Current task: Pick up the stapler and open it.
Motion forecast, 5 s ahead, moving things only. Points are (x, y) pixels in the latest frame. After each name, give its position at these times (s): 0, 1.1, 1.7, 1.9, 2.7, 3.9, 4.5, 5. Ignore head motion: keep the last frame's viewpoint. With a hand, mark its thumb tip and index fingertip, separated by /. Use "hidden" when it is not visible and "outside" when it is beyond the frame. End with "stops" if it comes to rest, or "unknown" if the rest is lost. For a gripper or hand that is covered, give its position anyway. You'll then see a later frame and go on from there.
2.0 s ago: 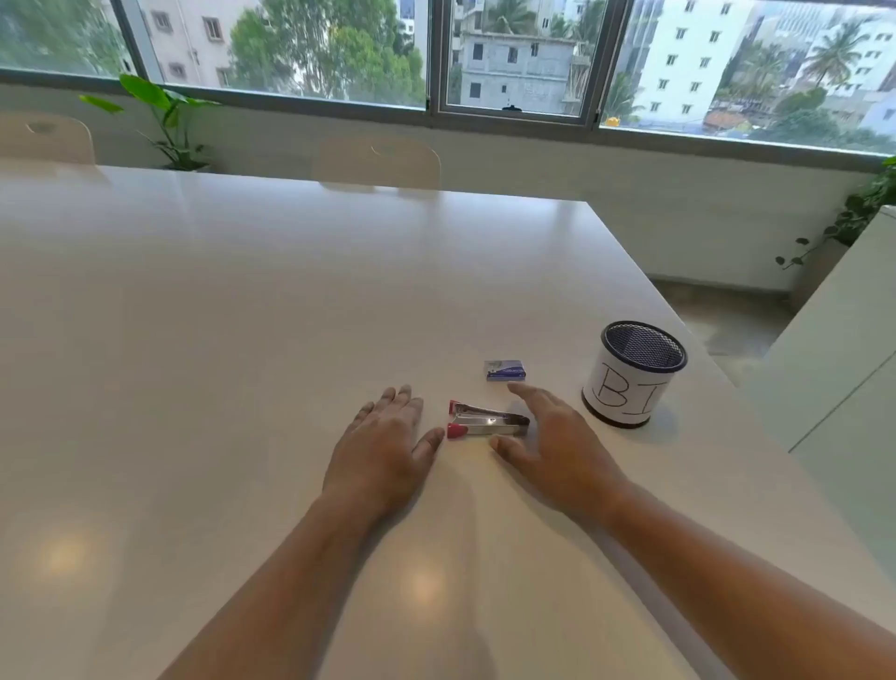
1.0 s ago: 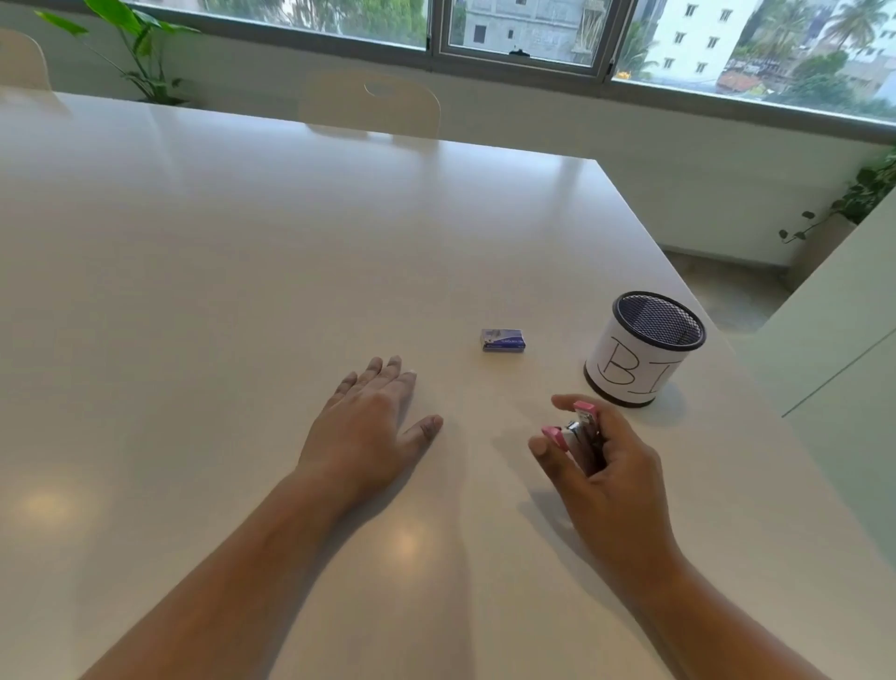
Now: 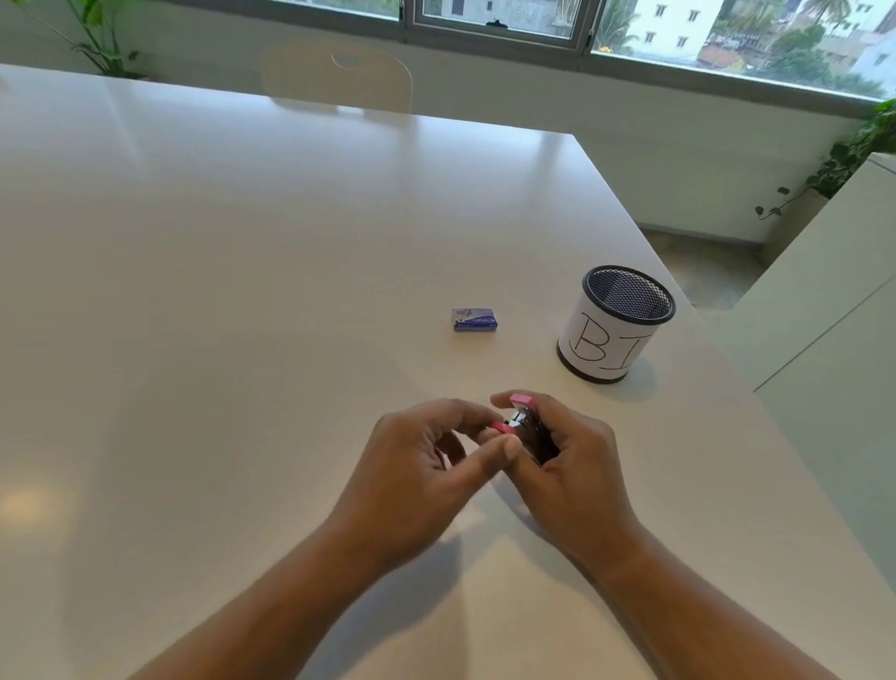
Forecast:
pink and silver stapler: (525, 425) (517, 423) (487, 420) (481, 417) (484, 424) (498, 441) (499, 406) (506, 386)
left hand: (519, 441)/(514, 424) (500, 430)/(498, 430) (466, 402)/(475, 404) (453, 380)/(460, 394) (471, 395)/(474, 398) (492, 414)/(492, 412) (430, 370)/(442, 368) (411, 386)/(434, 398)
right hand: (490, 424)/(492, 397) (482, 421)/(487, 387) (480, 435)/(480, 398) (453, 455)/(476, 380) (476, 434)/(483, 403) (509, 414)/(497, 401) (587, 370)/(560, 357) (603, 362)/(577, 348)

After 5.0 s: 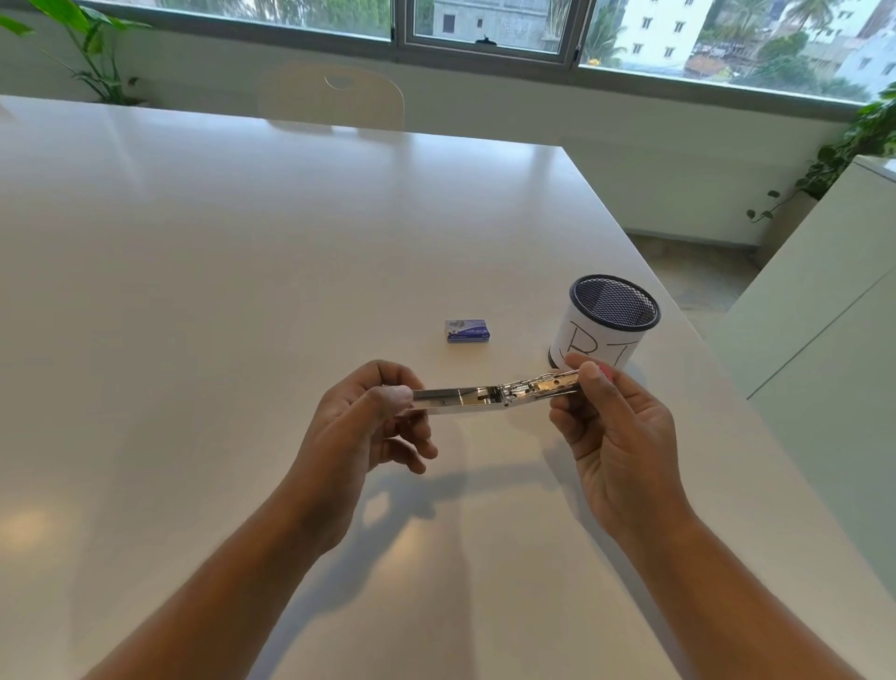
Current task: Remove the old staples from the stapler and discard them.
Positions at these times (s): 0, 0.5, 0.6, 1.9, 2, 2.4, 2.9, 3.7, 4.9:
pink and silver stapler: (496, 395) (434, 485) (433, 487) (425, 490) (424, 490) (423, 490) (412, 476) (417, 485) (417, 482)
left hand: (403, 398)/(425, 408) (463, 420)/(487, 481) (465, 413)/(489, 477) (463, 413)/(473, 465) (461, 415)/(471, 467) (459, 416)/(466, 469) (442, 401)/(448, 452) (456, 413)/(460, 468) (461, 405)/(470, 461)
right hand: (588, 370)/(563, 356) (514, 397)/(480, 377) (511, 394)/(479, 376) (489, 417)/(485, 411) (483, 425)/(479, 421) (470, 436)/(464, 432) (448, 465)/(443, 458) (505, 422)/(496, 395) (499, 437)/(470, 430)

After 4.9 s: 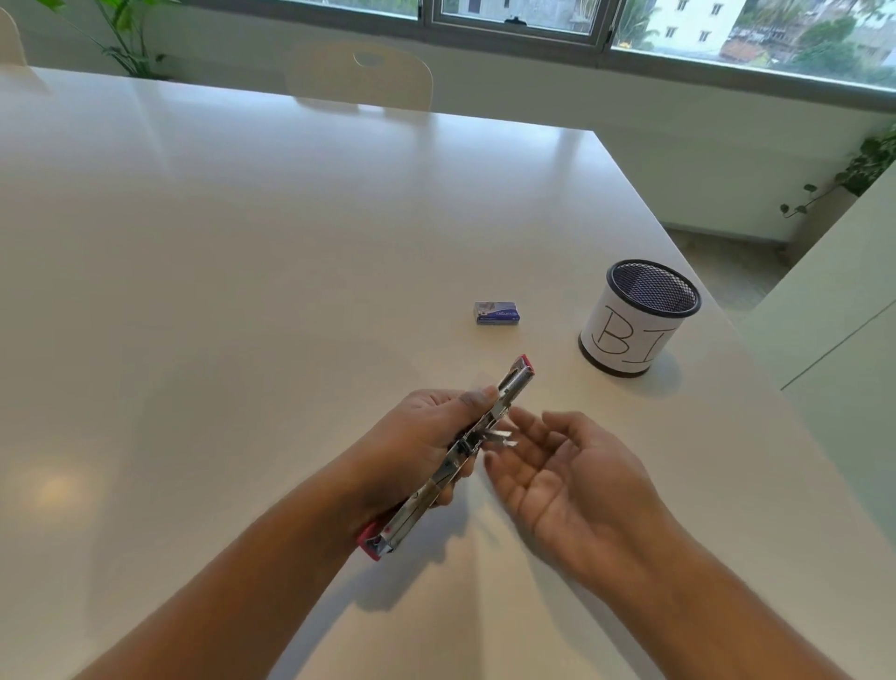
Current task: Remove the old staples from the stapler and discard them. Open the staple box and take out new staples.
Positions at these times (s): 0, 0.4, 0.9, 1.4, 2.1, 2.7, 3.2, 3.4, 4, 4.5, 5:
pink and silver stapler: (455, 456) (569, 431) (592, 398) (494, 435) (503, 454) (502, 455) (499, 455) (490, 459) (492, 443) (494, 395) (492, 395)
short pieces of old staples: hidden (525, 495) (545, 474) hidden hidden hidden hidden hidden hidden hidden hidden
left hand: (500, 382)/(508, 438) (559, 431)/(522, 461) (578, 410)/(537, 435) (525, 357)/(546, 422) (550, 393)/(558, 443) (549, 393)/(561, 445) (550, 395)/(563, 444) (552, 404)/(561, 451) (511, 480)/(506, 453) (492, 402)/(495, 377) (491, 400)/(492, 379)
right hand: (534, 418)/(504, 410) (542, 420)/(486, 414) (551, 423)/(503, 403) (540, 440)/(556, 457) (649, 279)/(637, 279) (657, 278)/(645, 282) (626, 258)/(615, 256) (574, 399)/(534, 372) (550, 435)/(535, 414) (540, 402)/(531, 386) (537, 405)/(530, 392)

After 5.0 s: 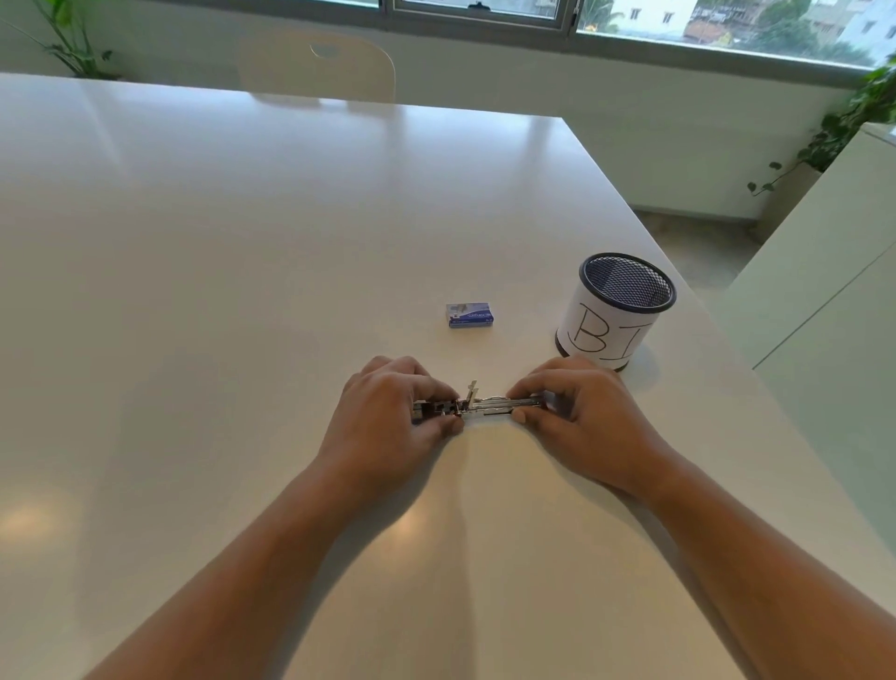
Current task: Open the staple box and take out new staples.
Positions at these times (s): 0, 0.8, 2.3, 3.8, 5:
small blue staple box: (470, 314) (469, 314) (480, 437) (466, 462) (463, 459)
left hand: (466, 410)/(465, 387) (469, 425)/(452, 370) (496, 463)/(441, 423) (494, 479)/(490, 434) (495, 485)/(487, 431)
right hand: (515, 411)/(506, 398) (480, 325)/(465, 290) (508, 460)/(497, 405) (491, 454)/(505, 459) (500, 463)/(510, 469)

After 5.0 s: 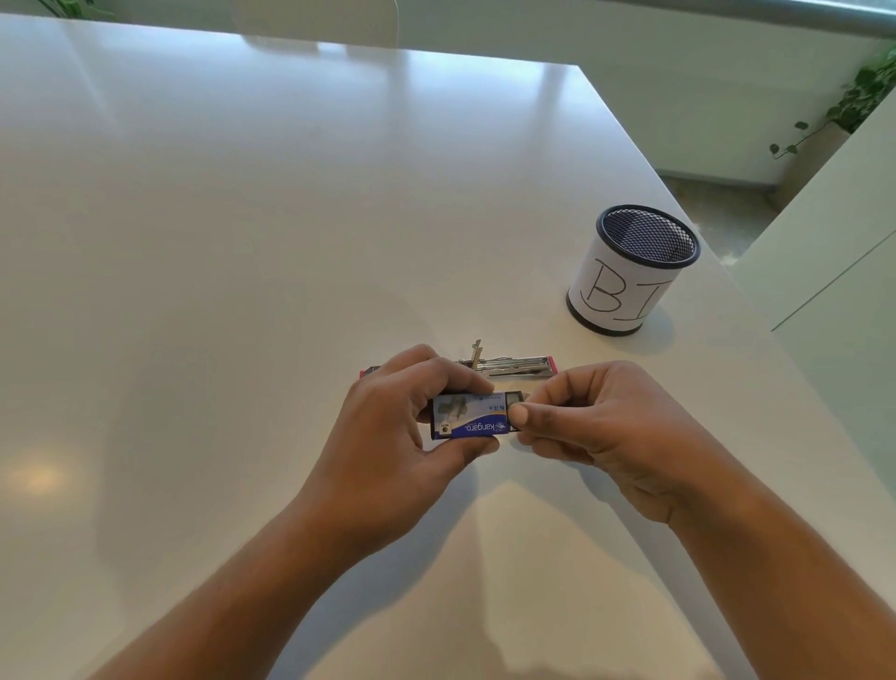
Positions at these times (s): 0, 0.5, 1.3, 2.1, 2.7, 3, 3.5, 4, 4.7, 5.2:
small blue staple box: (470, 415) (476, 427) (475, 447) stops
strip of staples: hidden hidden (515, 431) (525, 416) (508, 422) (515, 418) (522, 419) (493, 400) (482, 418) (483, 420)
strip of staples: hidden hidden hidden hidden hidden hidden hidden (526, 407) (513, 430) (504, 433)
left hand: (503, 444)/(495, 388) (506, 454)/(500, 401) (508, 469)/(494, 426) (529, 465)/(500, 392) (522, 437)/(518, 406) (521, 436)/(514, 398) (525, 437)/(529, 397) (509, 424)/(494, 389) (494, 437)/(486, 402) (496, 440)/(487, 406)
right hand: (508, 421)/(518, 428) (507, 432)/(520, 436) (511, 435)/(538, 440) (522, 422)/(522, 442) (517, 425)/(496, 436) (524, 430)/(523, 427) (517, 431)/(517, 411) (513, 423)/(513, 403) (505, 443)/(505, 419) (509, 424)/(502, 416)

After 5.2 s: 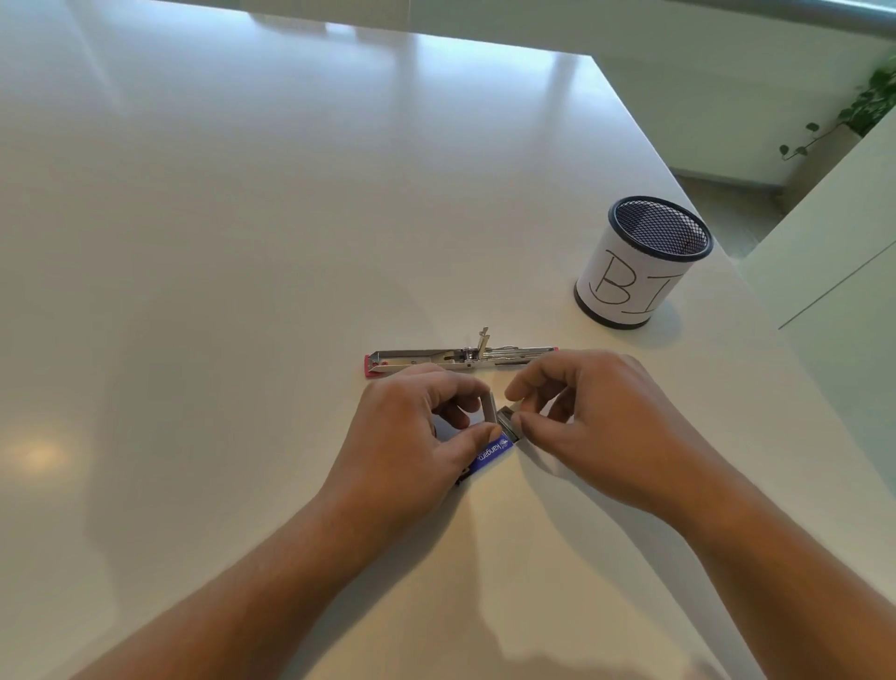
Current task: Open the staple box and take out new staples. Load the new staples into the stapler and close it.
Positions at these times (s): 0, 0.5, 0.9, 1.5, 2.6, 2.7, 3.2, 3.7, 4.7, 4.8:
small blue staple box: (484, 447) (492, 440) (497, 442) (506, 420) (518, 407) (517, 405) (503, 380) (461, 254) stops
strip of staples: (489, 408) (488, 401) (492, 399) (492, 400) (525, 409) (525, 406) (505, 379) (491, 379) stops
left hand: (501, 428)/(494, 395) (492, 413)/(493, 384) (494, 416)/(492, 391) (497, 413)/(497, 381) (532, 424)/(521, 378) (528, 416)/(519, 375) (516, 397)/(506, 351) (502, 394)/(492, 354) (510, 400)/(482, 382) (509, 401)/(479, 389)
right hand: (515, 412)/(508, 405) (535, 406)/(530, 409) (513, 435)/(508, 425) (515, 444)/(523, 418) (565, 405)/(551, 390) (567, 403)/(555, 388) (530, 402)/(526, 365) (478, 258)/(473, 234) (501, 389)/(499, 370) (496, 400)/(498, 378)

